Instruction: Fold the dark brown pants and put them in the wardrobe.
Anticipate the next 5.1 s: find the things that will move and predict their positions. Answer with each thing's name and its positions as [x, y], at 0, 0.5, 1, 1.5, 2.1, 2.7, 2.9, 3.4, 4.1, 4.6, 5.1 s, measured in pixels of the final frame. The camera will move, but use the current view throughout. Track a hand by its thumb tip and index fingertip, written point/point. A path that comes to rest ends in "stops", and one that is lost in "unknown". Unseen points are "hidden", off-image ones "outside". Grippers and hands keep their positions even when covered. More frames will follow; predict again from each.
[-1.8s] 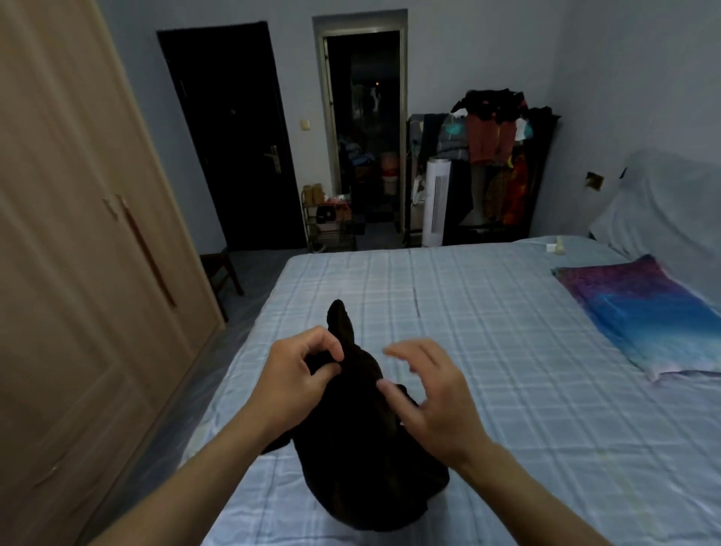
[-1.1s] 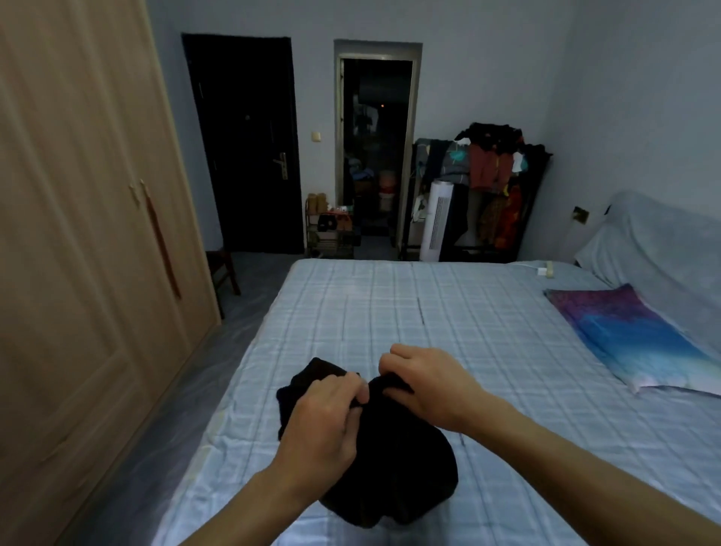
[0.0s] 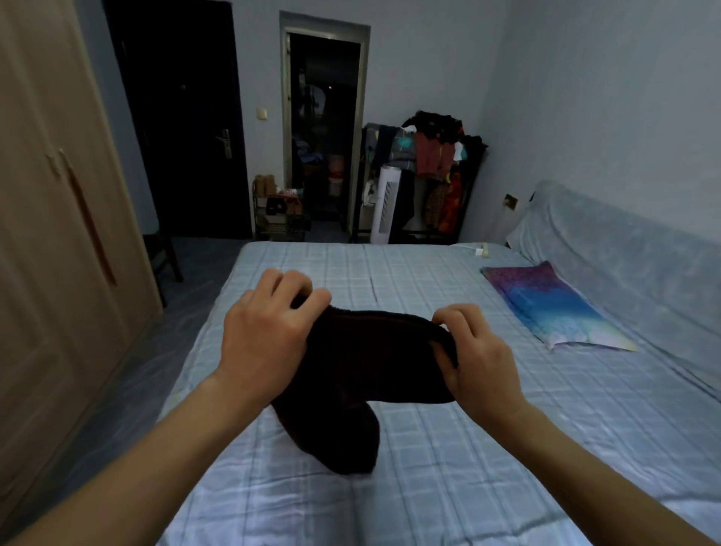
dark brown pants: [349, 371] [431, 340] outside outside [559, 237] [472, 238] [462, 242] [438, 269] [442, 289] [445, 293] [450, 289]
left hand: [296, 307]/[312, 303] [325, 183]/[355, 166] outside outside [504, 117]/[490, 112] [417, 158]/[415, 153] [413, 182]/[416, 175] [401, 215]/[402, 210] [417, 246]/[418, 244] [418, 234]/[425, 229] [420, 239]/[427, 232]
right hand: [435, 341]/[436, 325] [552, 215]/[546, 201] outside outside [656, 136]/[660, 131] [527, 185]/[537, 176] [511, 209]/[515, 199] [471, 228]/[472, 224] [459, 247]/[458, 243] [477, 270]/[473, 259] [455, 255]/[457, 252]

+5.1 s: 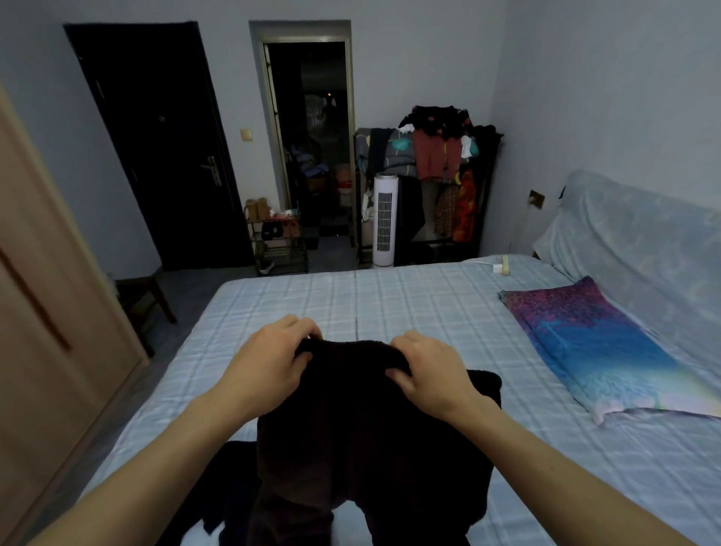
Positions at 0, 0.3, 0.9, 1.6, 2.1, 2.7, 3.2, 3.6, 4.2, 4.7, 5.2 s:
dark brown pants: [366, 450] [389, 449] [413, 454] [409, 467] [407, 473] [401, 478] outside hidden hidden hidden hidden
left hand: [310, 353]/[322, 339] [392, 380]/[359, 320] [381, 368]/[405, 352] [388, 388]/[395, 350] [397, 391]/[396, 370] [378, 375]/[381, 350] [371, 488]/[412, 436] unknown
right hand: [386, 366]/[392, 358] [390, 351]/[396, 348] [411, 346]/[407, 344] [417, 398]/[412, 332] [413, 408]/[406, 362] [448, 369]/[445, 324] [571, 466]/[613, 397] unknown

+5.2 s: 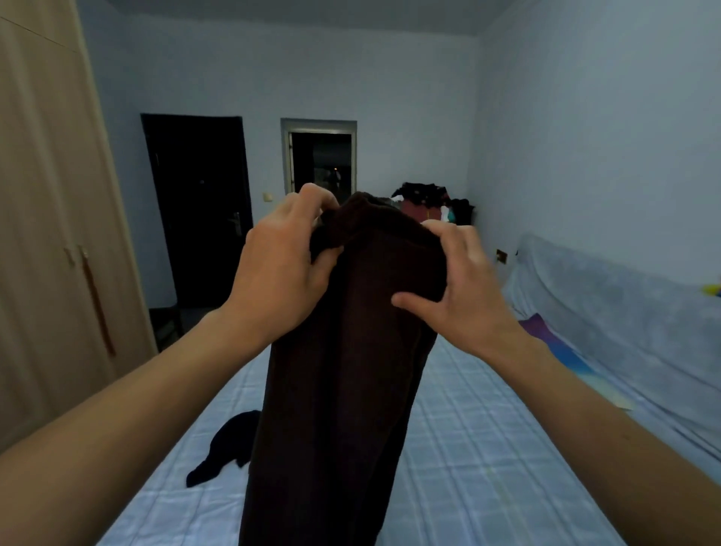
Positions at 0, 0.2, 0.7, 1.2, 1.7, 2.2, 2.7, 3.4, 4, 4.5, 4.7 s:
dark brown pants: [344, 383] [384, 332] [412, 310] [384, 314] [378, 343] [383, 376] [394, 418] [382, 483] [383, 525] [385, 530] [385, 537]
left hand: [342, 244]/[335, 209] [380, 222]/[372, 190] [395, 246]/[390, 222] [369, 270]/[371, 254] [362, 314]/[364, 304] [369, 345]/[370, 333] [375, 377]/[379, 362] [362, 496]/[372, 488] outside outside/[377, 526] outside/[377, 529]
right hand: [394, 298]/[418, 227] [430, 254]/[441, 202] [438, 251]/[432, 223] [406, 271]/[401, 252] [392, 315]/[388, 301] [397, 345]/[394, 334] [410, 381]/[407, 366] [408, 517]/[399, 486] outside outside/[388, 524] outside/[388, 528]

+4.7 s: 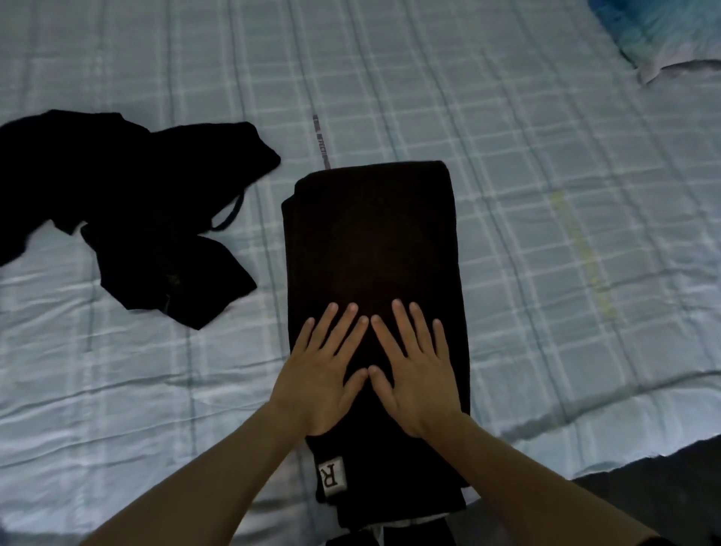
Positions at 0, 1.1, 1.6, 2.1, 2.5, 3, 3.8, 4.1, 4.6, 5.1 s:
dark brown pants: [376, 332] [376, 335] [379, 342] [380, 287] [372, 258] [372, 260] outside [367, 260] [362, 218] [347, 310]
left hand: [364, 365]/[360, 319] [335, 427]/[375, 415] [293, 422]/[348, 373] [351, 197]/[337, 152] [347, 220]/[357, 188] [351, 218]/[358, 180] [300, 150]/outside [331, 426]/[371, 322] [342, 359]/[365, 242] [306, 520]/[343, 398]
right hand: [373, 362]/[380, 316] [418, 524]/[402, 422] [417, 408]/[409, 364] [404, 193]/[405, 149] [391, 220]/[372, 175] [389, 202]/[382, 173] [490, 126]/outside [438, 389]/[407, 353] [423, 335]/[409, 290] [415, 480]/[391, 426]

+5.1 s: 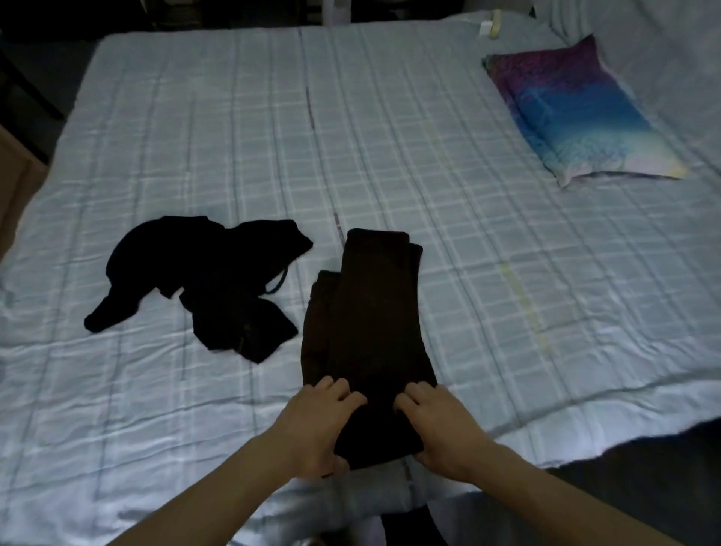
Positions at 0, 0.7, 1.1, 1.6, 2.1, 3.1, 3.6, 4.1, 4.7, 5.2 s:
dark brown pants: [370, 343] [367, 391] [369, 396] [370, 394] [363, 349] [365, 285] [363, 288] [366, 290] [370, 289] [328, 249]
left hand: [351, 462]/[369, 395] [324, 543]/[363, 476] [350, 484]/[370, 424] [327, 399]/[364, 376] [317, 393]/[343, 366] [355, 297]/[351, 271] [356, 283]/[352, 258] [368, 336]/[365, 293] [321, 332]/[357, 297] [260, 285]/[306, 248]
right hand: [412, 443]/[397, 413] [402, 541]/[400, 470] [418, 529]/[405, 471] [362, 510]/[354, 462] [392, 382]/[378, 343] [363, 286]/[364, 263] [365, 273]/[365, 249] [381, 351]/[380, 291] [389, 346]/[387, 293] [381, 292]/[362, 238]

